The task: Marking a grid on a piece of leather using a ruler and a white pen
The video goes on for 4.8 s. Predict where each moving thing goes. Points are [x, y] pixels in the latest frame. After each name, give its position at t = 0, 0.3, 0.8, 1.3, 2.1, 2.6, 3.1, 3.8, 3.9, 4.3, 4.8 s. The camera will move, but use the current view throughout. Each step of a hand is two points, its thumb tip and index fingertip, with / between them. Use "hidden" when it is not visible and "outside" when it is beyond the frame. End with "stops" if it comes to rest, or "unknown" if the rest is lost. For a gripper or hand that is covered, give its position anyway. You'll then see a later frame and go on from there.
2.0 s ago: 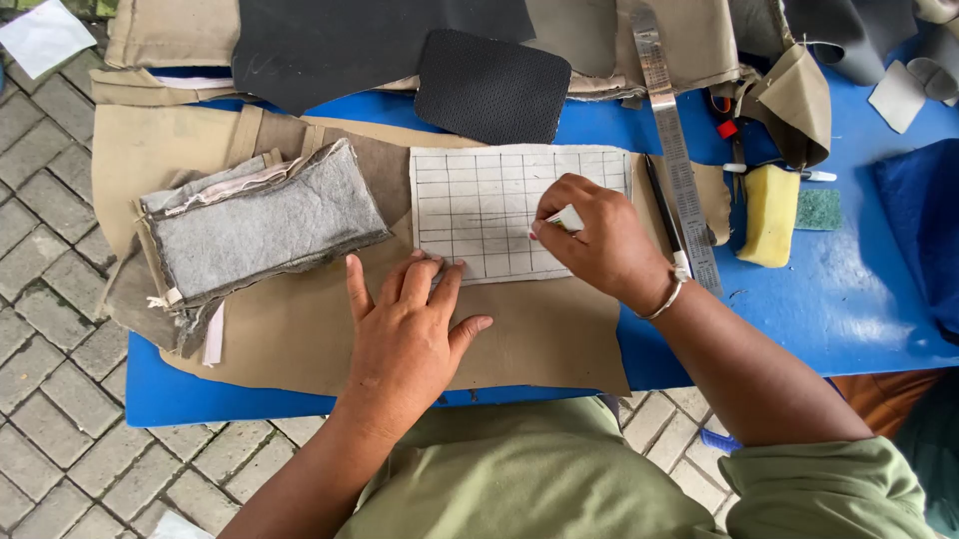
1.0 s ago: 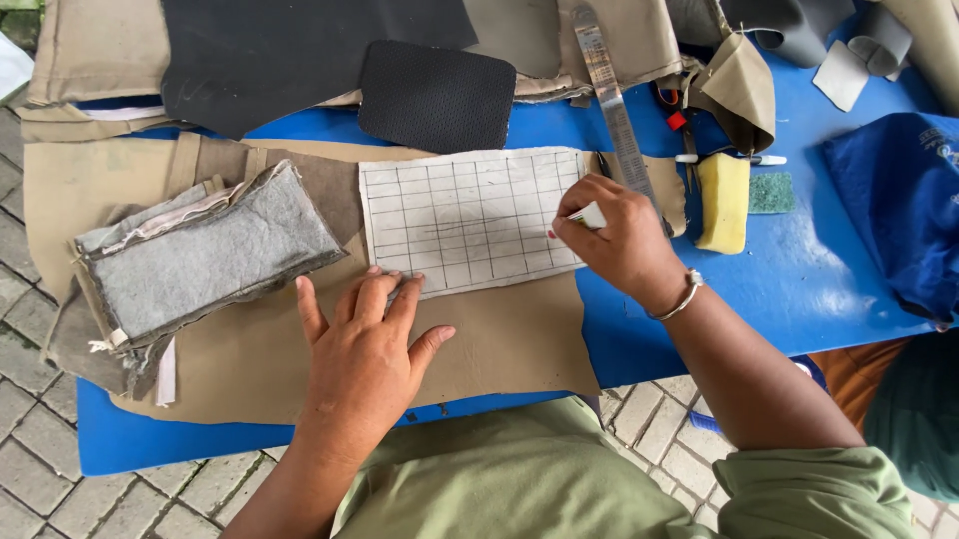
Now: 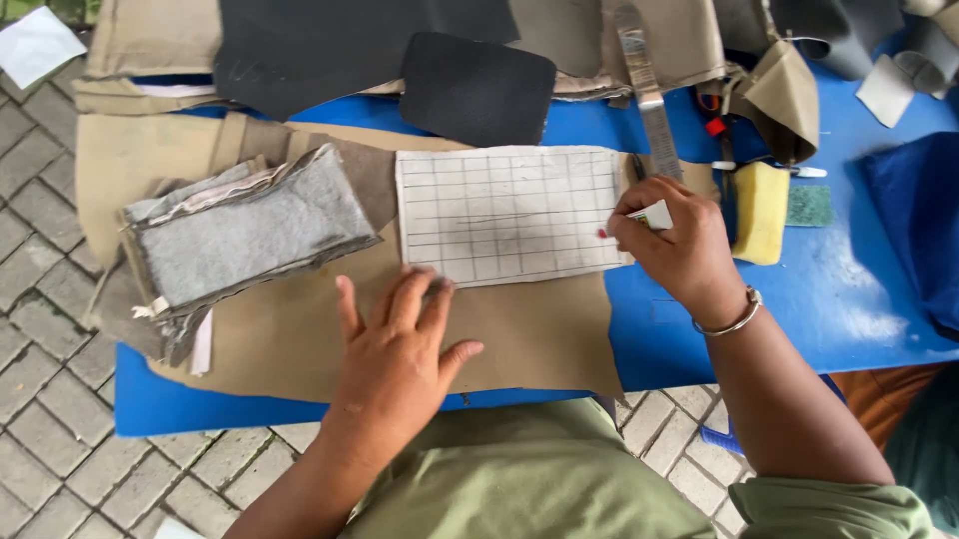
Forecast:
small white tube with red tip: [644, 219] [464, 252] [422, 276] [470, 270] [551, 260] [583, 261] [599, 254] [616, 243] [629, 242] [652, 239] [528, 232]
left hand: [480, 348]/[445, 286] [467, 375]/[424, 308] [445, 360]/[399, 293] [451, 352]/[407, 305] [457, 329]/[426, 304] [436, 311]/[440, 248] [445, 305]/[447, 242] [451, 289]/[446, 242] [450, 289]/[449, 242] [446, 285]/[453, 243] [435, 288]/[425, 225]
right hand: [622, 221]/[617, 227] [435, 264]/[437, 263] [408, 284]/[401, 282] [449, 277]/[449, 277] [526, 265]/[531, 265] [557, 261]/[560, 260] [572, 250]/[574, 249] [590, 239]/[592, 242] [598, 237]/[603, 240] [614, 241]/[622, 241] [496, 244]/[497, 225]

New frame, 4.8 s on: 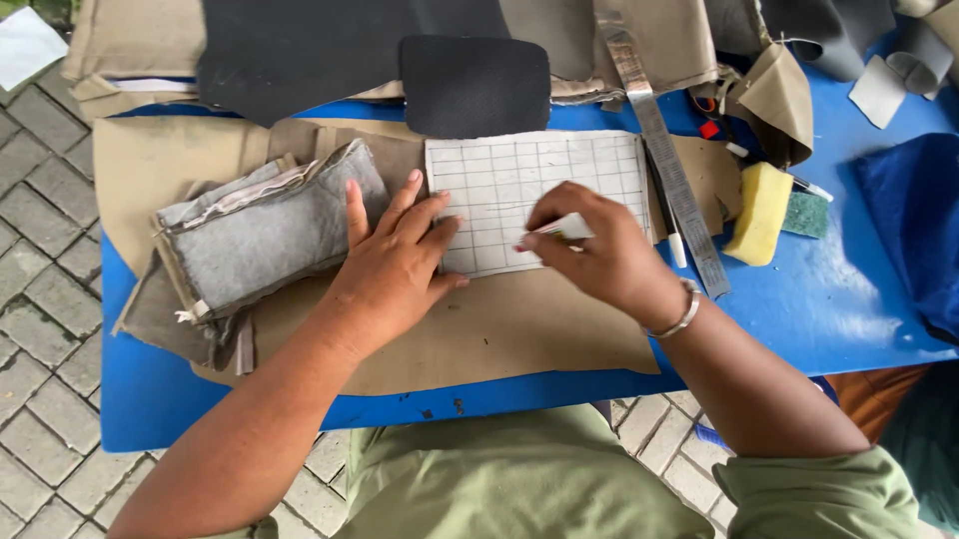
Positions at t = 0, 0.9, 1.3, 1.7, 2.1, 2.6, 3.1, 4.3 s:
small white tube with red tip: [562, 229] [506, 226] [529, 226] [575, 212] [602, 210] [623, 207] [667, 200] [493, 214]
left hand: [464, 285]/[453, 224] [467, 277]/[445, 220] [452, 275]/[445, 206] [450, 276]/[446, 206] [446, 276]/[446, 208] [446, 275]/[448, 207] [447, 277]/[449, 207] [455, 275]/[443, 203]
right hand: [530, 241]/[533, 223] [487, 234]/[487, 223] [510, 235]/[506, 228] [550, 221]/[549, 217] [580, 221]/[575, 220] [599, 217]/[593, 220] [643, 214]/[636, 214] [485, 223]/[478, 206]

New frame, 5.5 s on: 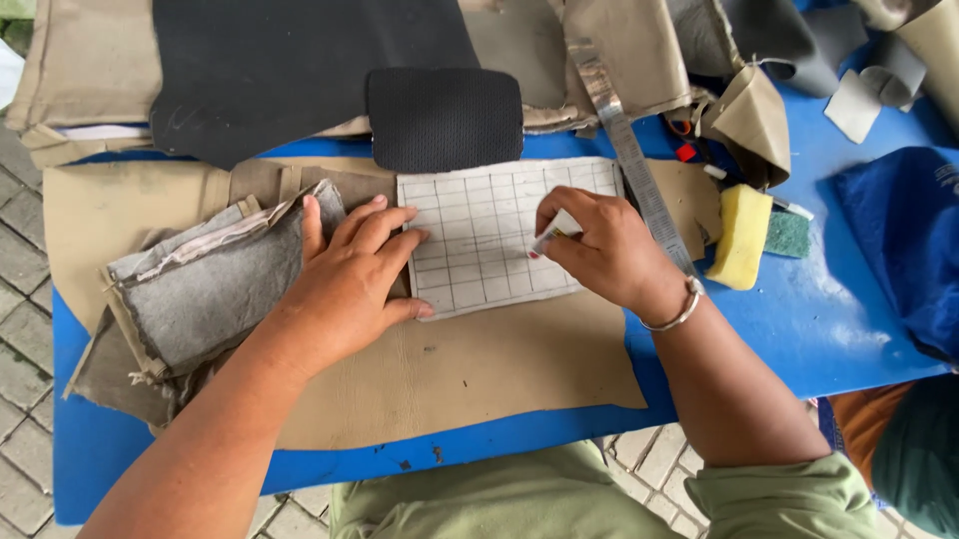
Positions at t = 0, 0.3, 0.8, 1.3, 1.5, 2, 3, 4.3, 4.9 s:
small white tube with red tip: [557, 229] [573, 225] [612, 221] [626, 217] [645, 212] [512, 239] [468, 232] [556, 222] [584, 216]
left hand: [427, 313]/[415, 237] [425, 312]/[418, 234] [425, 312]/[419, 236] [424, 312]/[421, 235] [422, 313]/[420, 236] [425, 314]/[417, 216] [428, 309]/[413, 226] stops
right hand: [549, 242]/[540, 231] [563, 240]/[553, 229] [604, 225]/[587, 220] [607, 232]/[607, 226] [634, 219]/[623, 219] [497, 251]/[489, 233] [463, 243]/[453, 227] [547, 233]/[539, 220] [578, 228]/[567, 217]

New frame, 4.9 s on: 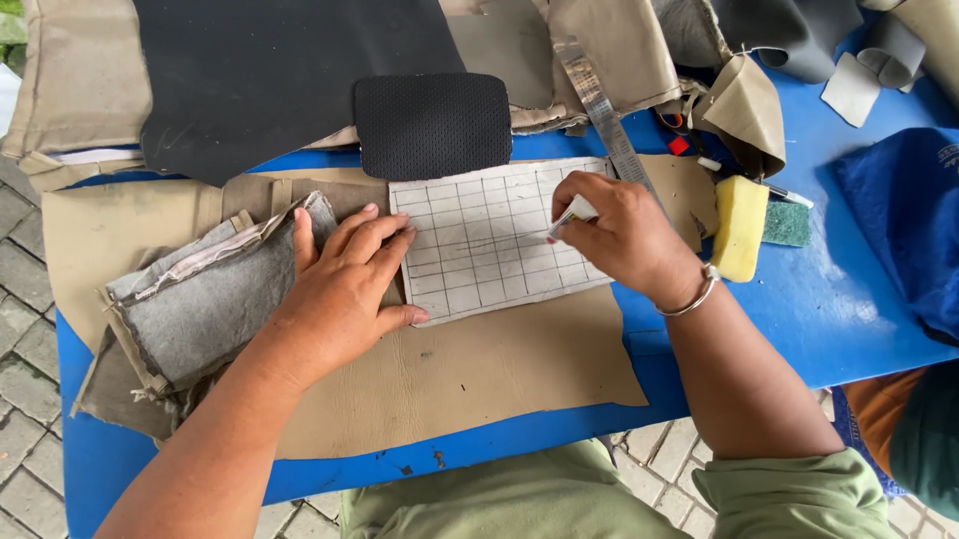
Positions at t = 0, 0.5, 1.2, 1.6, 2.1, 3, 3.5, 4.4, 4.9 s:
small white tube with red tip: [574, 216] [600, 209] [624, 199] [578, 207] [419, 240] [479, 220] [509, 218] [550, 208] [550, 214]
left hand: [421, 319]/[408, 233] [422, 319]/[407, 236] [422, 318]/[406, 235] [423, 320]/[405, 216] [427, 321]/[396, 206] [424, 321]/[405, 240] stops
right hand: [568, 227]/[556, 217] [597, 221]/[582, 212] [616, 208]/[604, 196] [567, 222]/[556, 207] [417, 253]/[401, 235] [479, 232]/[466, 219] [500, 232]/[490, 218] [542, 219]/[532, 203] [539, 227]/[534, 210]

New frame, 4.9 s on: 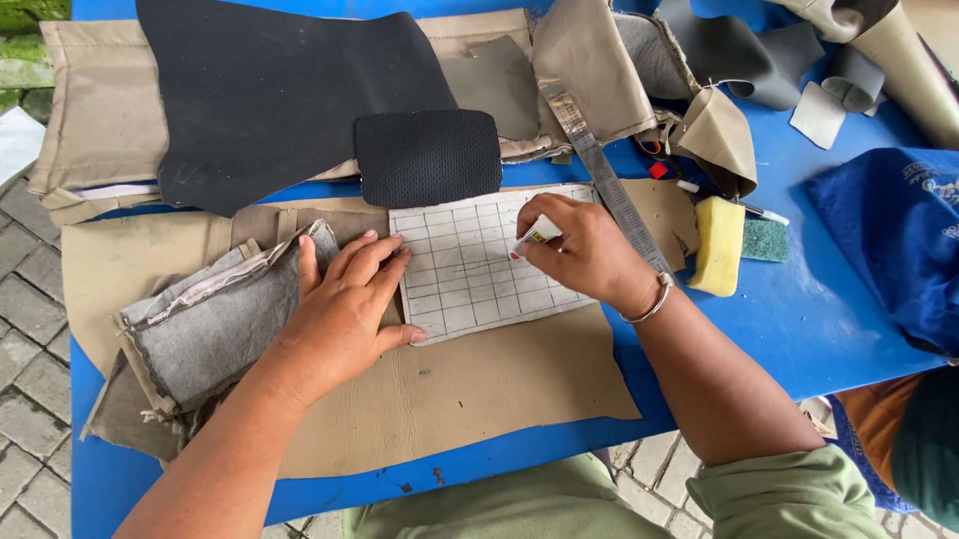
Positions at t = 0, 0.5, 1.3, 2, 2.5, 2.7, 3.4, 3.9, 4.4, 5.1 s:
small white tube with red tip: [538, 234] [566, 227] [560, 231] [590, 219] [606, 211] [600, 206] [414, 236] [446, 224] [492, 216] [555, 208]
right hand: [529, 246]/[523, 231] [561, 229]/[549, 227] [550, 238]/[540, 232] [577, 229]/[565, 218] [592, 221]/[584, 213] [591, 217]/[577, 207] [411, 246]/[401, 238] [444, 233]/[435, 229] [486, 232]/[482, 227] [553, 219]/[540, 216]

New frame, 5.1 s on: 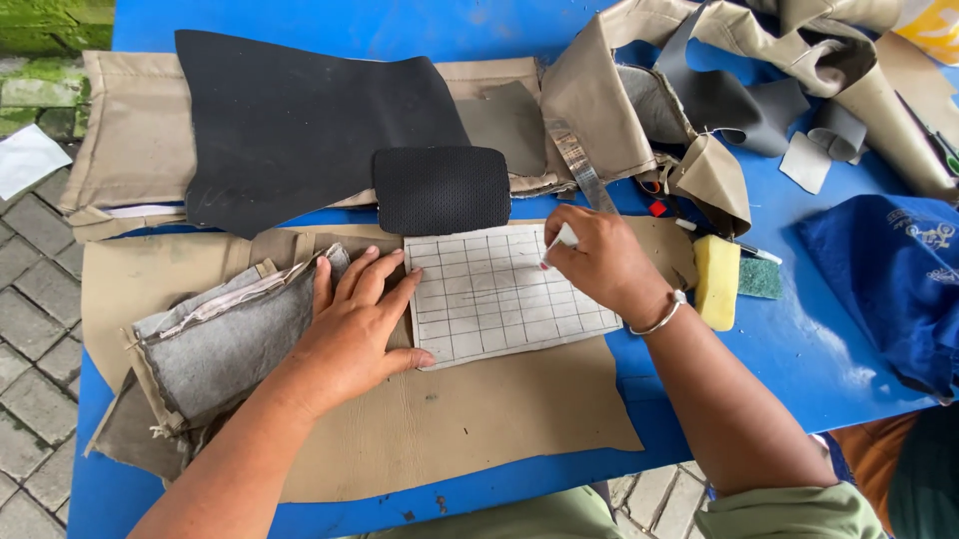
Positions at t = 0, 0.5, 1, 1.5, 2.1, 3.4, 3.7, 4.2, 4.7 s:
small white tube with red tip: [562, 240] [589, 232] [614, 223] [584, 226] [427, 244] [481, 234] [488, 236] [532, 234] [555, 229]
right hand: [559, 250]/[547, 247] [578, 243]/[570, 236] [599, 237]/[600, 232] [568, 241]/[565, 228] [422, 255]/[415, 250] [478, 249]/[474, 243] [481, 249]/[477, 242] [527, 247]/[520, 239] [549, 241]/[541, 232]

